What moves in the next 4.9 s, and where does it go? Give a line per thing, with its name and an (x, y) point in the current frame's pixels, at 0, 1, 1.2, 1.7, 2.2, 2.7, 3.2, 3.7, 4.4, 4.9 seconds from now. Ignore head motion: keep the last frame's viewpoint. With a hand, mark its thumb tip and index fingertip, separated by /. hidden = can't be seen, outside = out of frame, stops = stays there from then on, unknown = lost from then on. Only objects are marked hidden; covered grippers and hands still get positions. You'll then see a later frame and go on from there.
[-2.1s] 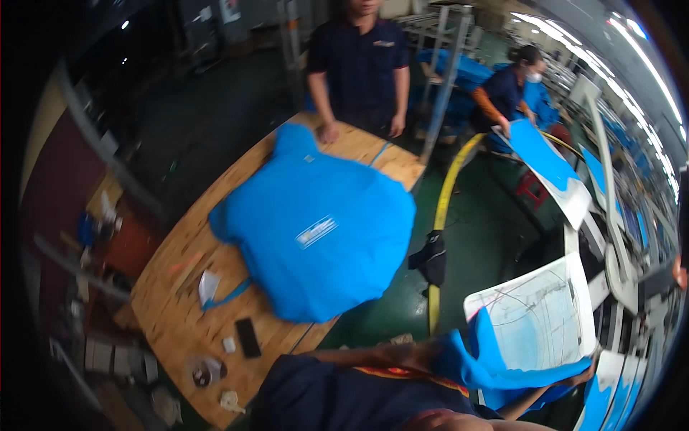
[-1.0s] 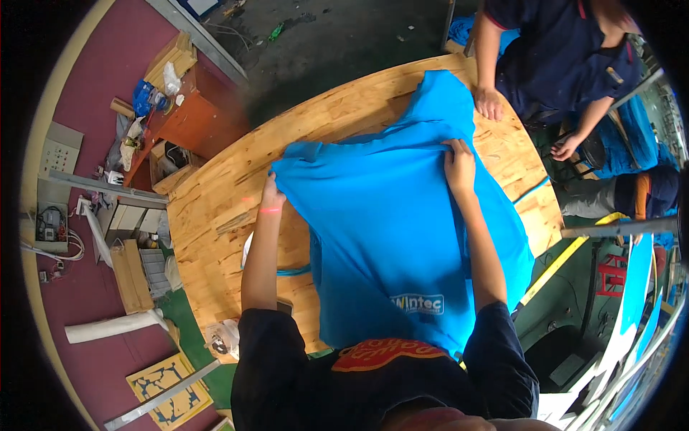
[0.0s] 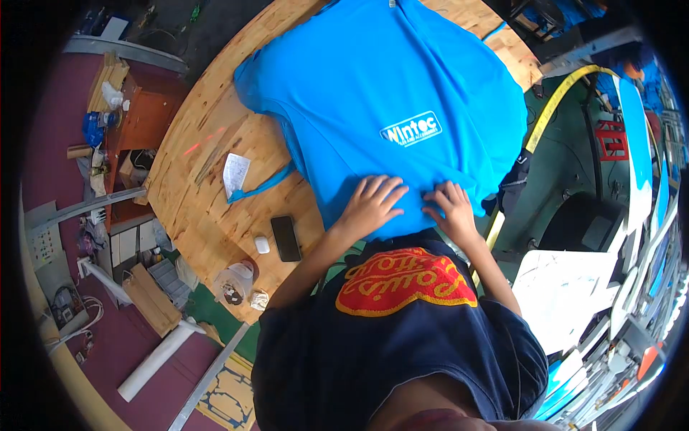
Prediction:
blue Wintec fabric panel: (393, 108) (386, 108) (385, 105) (393, 101) (399, 102) (388, 102) (382, 91) stops
blue Wintec fabric panel: (558, 379) (558, 379) (558, 379) (558, 379) (558, 379) (558, 379) (558, 379) (558, 379) (534, 297) (525, 273)
left hand: (403, 210)/(402, 195) (416, 39)/(419, 39) (397, 0)/outside outside (462, 143)/(477, 123) (422, 236)/(442, 220) (366, 260)/(377, 248) (512, 243)/(512, 236) (598, 249)/(594, 248) (551, 325)/(546, 324)
right hand: (427, 210)/(430, 199) (476, 124)/(484, 122) (481, 116)/(488, 116) (521, 89)/(525, 90) (523, 124)/(525, 134) (514, 154)/(512, 159) (504, 168)/(501, 170) (554, 283)/(562, 284) (548, 295)/(557, 295) (572, 292)/(576, 290)

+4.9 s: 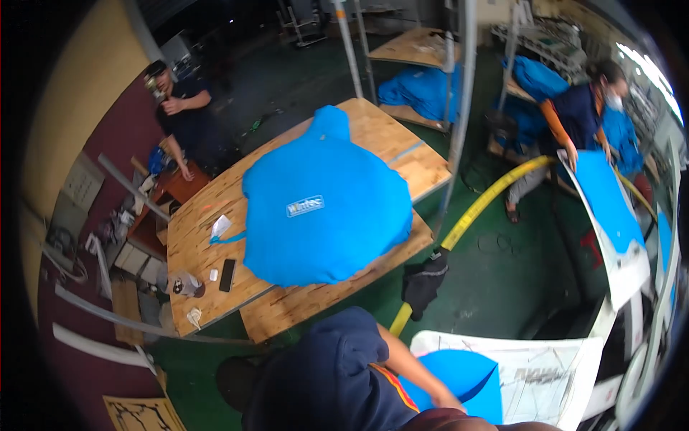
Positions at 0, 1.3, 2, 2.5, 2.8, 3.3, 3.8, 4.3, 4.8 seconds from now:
blue Wintec fabric panel: (458, 383) (169, 258) (273, 175) (285, 185) (265, 172) (262, 199) (279, 198) (322, 193) (322, 198)
left hand: (464, 427)/(461, 428) (150, 233)/(155, 228) (232, 175)/(240, 173) (241, 183)/(242, 184) (245, 189)/(246, 185) (266, 257)/(267, 251) (256, 245)/(258, 245) (327, 138)/(336, 133) (332, 136)/(336, 134)
right hand: (498, 385)/(508, 383) (313, 191)/(304, 168) (320, 134)/(316, 129) (318, 127)/(315, 121) (301, 189)/(301, 184) (273, 259)/(276, 257) (314, 225)/(317, 227) (343, 207)/(347, 209) (400, 177)/(404, 178)

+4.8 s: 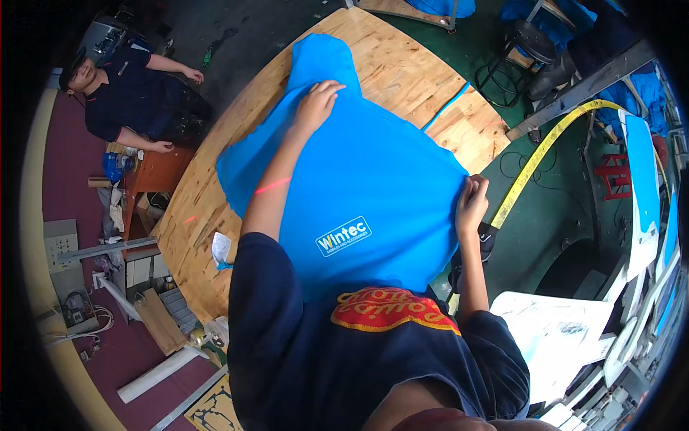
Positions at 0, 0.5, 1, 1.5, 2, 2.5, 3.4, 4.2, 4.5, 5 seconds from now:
blue Wintec fabric panel: hidden (504, 375) (504, 375) (504, 375) (504, 375) (504, 375) (507, 360) (481, 384) (466, 419) (342, 430)
left hand: (337, 96)/(342, 90) (342, 95)/(342, 92) (372, 223)/(384, 202) (335, 333)/(345, 325) (314, 325)/(318, 316) (423, 359)/(427, 354) (589, 319)/(580, 317) outside outside (218, 429)/outside
right hand: (467, 179)/(472, 179) (459, 189)/(463, 191) (460, 213)/(462, 213) (384, 306)/(386, 297) (354, 334)/(350, 325) (490, 398)/(494, 394) outside/(525, 429) outside outside outside

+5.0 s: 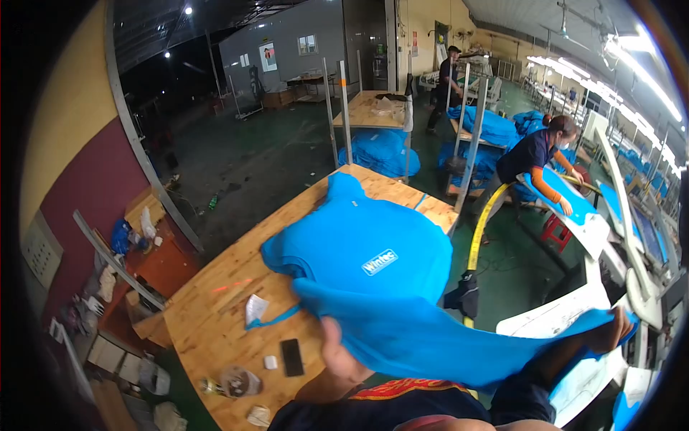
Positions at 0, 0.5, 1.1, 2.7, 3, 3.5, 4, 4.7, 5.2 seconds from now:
blue Wintec fabric panel: (441, 339) (325, 195) (340, 245) (357, 254) (368, 249) (379, 246) (381, 250) (374, 259) (383, 258)
left hand: (311, 322)/(348, 292) (222, 222)/(236, 207) (263, 246)/(267, 247) (338, 292)/(338, 294) (366, 210)/(369, 210) (364, 202)/(365, 200) (364, 196)/(363, 190) (400, 296)/(405, 275) (388, 355)/(398, 343)
right hand: (612, 306)/(619, 301) (376, 146)/(368, 141) (345, 197)/(342, 195) (385, 291)/(386, 287) (424, 254)/(431, 259) (429, 235)/(432, 235) (433, 231)/(438, 234) (449, 260)/(450, 263) (485, 305)/(483, 305)

